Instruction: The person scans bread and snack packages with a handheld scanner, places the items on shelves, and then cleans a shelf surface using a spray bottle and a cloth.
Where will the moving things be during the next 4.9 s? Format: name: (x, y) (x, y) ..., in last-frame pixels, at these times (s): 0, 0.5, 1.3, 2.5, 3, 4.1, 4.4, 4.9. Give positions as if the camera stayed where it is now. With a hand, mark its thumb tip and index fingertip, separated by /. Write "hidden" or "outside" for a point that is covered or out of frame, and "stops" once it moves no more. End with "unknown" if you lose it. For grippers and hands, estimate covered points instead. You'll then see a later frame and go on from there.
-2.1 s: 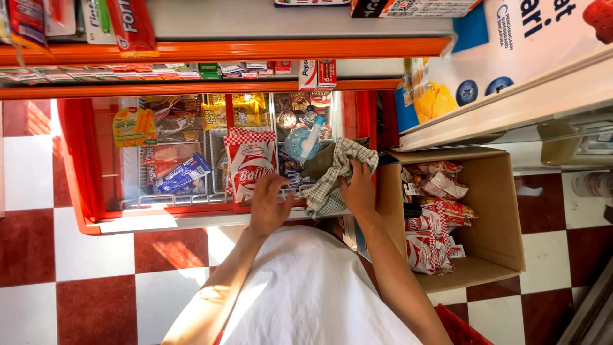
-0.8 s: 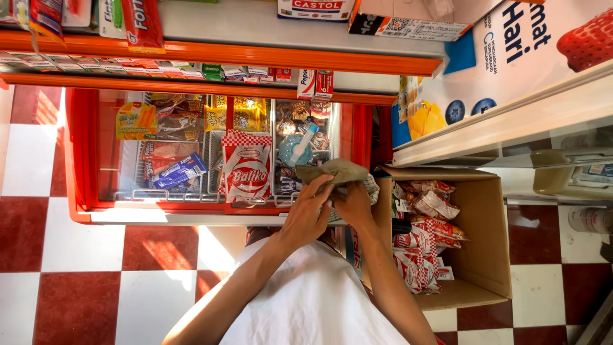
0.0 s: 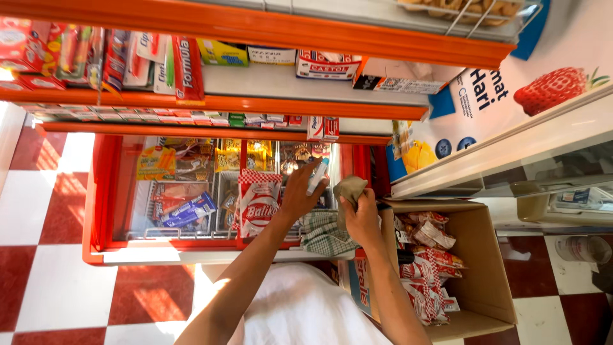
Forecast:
blue spray bottle: (312, 179) (266, 177) (192, 81) (197, 72) (176, 74) (106, 71) (91, 75) (65, 82)
olive green cloth: (350, 192) (300, 166) (336, 8) outside outside outside outside outside
left hand: (326, 180)/(320, 157) (273, 154)/(276, 145) (212, 44)/(213, 30) (215, 17)/(219, 18) (188, 19)/(186, 30) (85, 3)/(98, 14) (63, 11)/(72, 10) (31, 16)/(49, 19)
right hand: (341, 196)/(349, 190) (295, 163)/(298, 142) outside outside outside outside outside outside

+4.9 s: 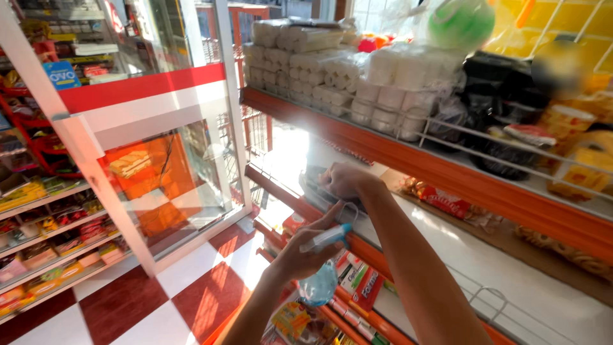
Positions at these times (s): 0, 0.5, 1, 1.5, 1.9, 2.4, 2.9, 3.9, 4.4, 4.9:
blue spray bottle: (319, 270) (304, 253) (299, 246) (296, 251) (301, 257) (288, 261) (286, 257) (277, 233) (278, 228) (288, 240)
olive green cloth: (321, 184) (352, 203) (337, 194) (331, 191) (391, 217) (400, 223) (400, 224) (384, 218) (321, 187) (352, 206)
left hand: (339, 247)/(340, 245) (324, 227)/(326, 224) (315, 221)/(314, 222) (315, 217)/(313, 222) (319, 222)/(322, 217) (309, 213)/(303, 212) (299, 214)/(295, 218) (288, 190)/(281, 192) (289, 193)/(279, 166) (303, 203)/(301, 164)
right hand: (328, 185)/(325, 178) (357, 209)/(352, 213) (315, 183)/(312, 182) (313, 182)/(305, 177) (379, 219)/(370, 199) (388, 227)/(381, 207) (384, 226)/(373, 210) (371, 215)/(355, 203) (297, 180)/(292, 176) (337, 206)/(329, 189)

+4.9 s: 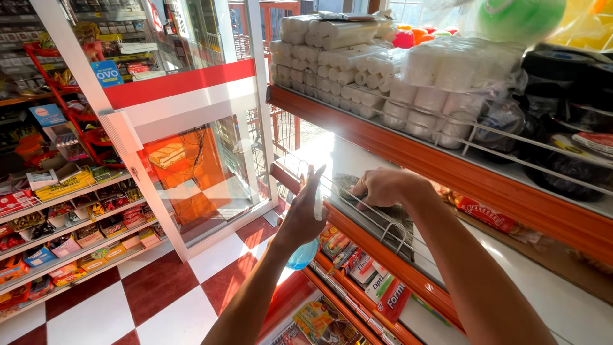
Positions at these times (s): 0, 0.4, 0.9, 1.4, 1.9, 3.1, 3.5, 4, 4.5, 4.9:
blue spray bottle: (306, 244) (308, 247) (300, 233) (299, 239) (352, 243) (382, 298) (382, 296) (411, 289) (376, 269) (381, 274)
olive green cloth: (375, 211) (353, 196) (367, 202) (352, 204) (445, 250) (607, 339) (536, 291) (524, 277) (392, 216) (488, 266)
left hand: (322, 206)/(321, 166) (325, 204)/(331, 174) (313, 192)/(318, 166) (323, 198)/(325, 173) (350, 237)/(371, 197) (445, 306)/(492, 279) (447, 309)/(493, 285) (421, 294)/(450, 258) (385, 276)/(402, 234) (385, 282)/(409, 242)
right hand: (359, 210)/(351, 191) (337, 185)/(335, 168) (352, 202)/(345, 187) (330, 184)/(326, 174) (425, 250)/(424, 228) (569, 323)/(567, 302) (524, 304)/(514, 285) (514, 295)/(512, 271) (393, 225)/(381, 215) (481, 281)/(477, 263)

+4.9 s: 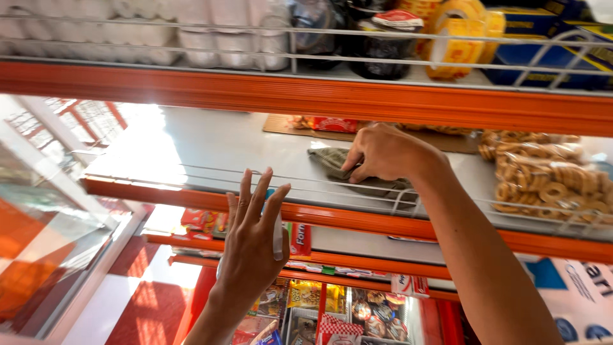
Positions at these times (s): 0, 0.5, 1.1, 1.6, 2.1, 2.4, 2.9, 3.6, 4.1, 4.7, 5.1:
blue spray bottle: (277, 232) (323, 242) (320, 245) (321, 247) (319, 247) (346, 258) (395, 262) (464, 288) (458, 291) (449, 288) (455, 290)
olive green cloth: (352, 171) (439, 181) (342, 173) (342, 205) (427, 209) (411, 204) (566, 237) outside (518, 264) (526, 261) (550, 267)
left hand: (284, 236)/(286, 188) (325, 242)/(341, 193) (324, 240)/(337, 193) (329, 247)/(331, 200) (321, 245)/(334, 203) (345, 246)/(363, 205) (387, 251)/(413, 212) (458, 285)/(486, 231) (451, 284)/(482, 232) (448, 282)/(473, 234) (454, 285)/(472, 237)
right hand: (353, 185)/(344, 172) (429, 178)/(438, 164) (338, 181)/(334, 165) (325, 200)/(333, 177) (422, 219)/(432, 215) (391, 223)/(399, 203) (552, 243)/(578, 217) (599, 244)/outside (507, 268)/(517, 251) (515, 268)/(525, 249) (530, 260)/(550, 255)

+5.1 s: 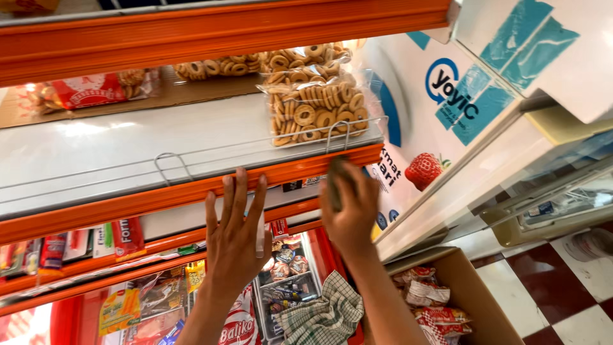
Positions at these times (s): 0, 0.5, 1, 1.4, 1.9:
blue spray bottle: (261, 234) (258, 238) (146, 272) (80, 324) (49, 341)
olive green cloth: (336, 182) (362, 177) (150, 211) (160, 207) outside
left hand: (267, 228)/(260, 180) (266, 231)/(261, 181) (156, 268)/(127, 217) (83, 266)/(2, 237) (50, 285)/outside
right hand: (321, 182)/(334, 172) (352, 177)/(358, 164) (163, 227)/(151, 211) (166, 220)/(153, 209) (7, 256)/outside

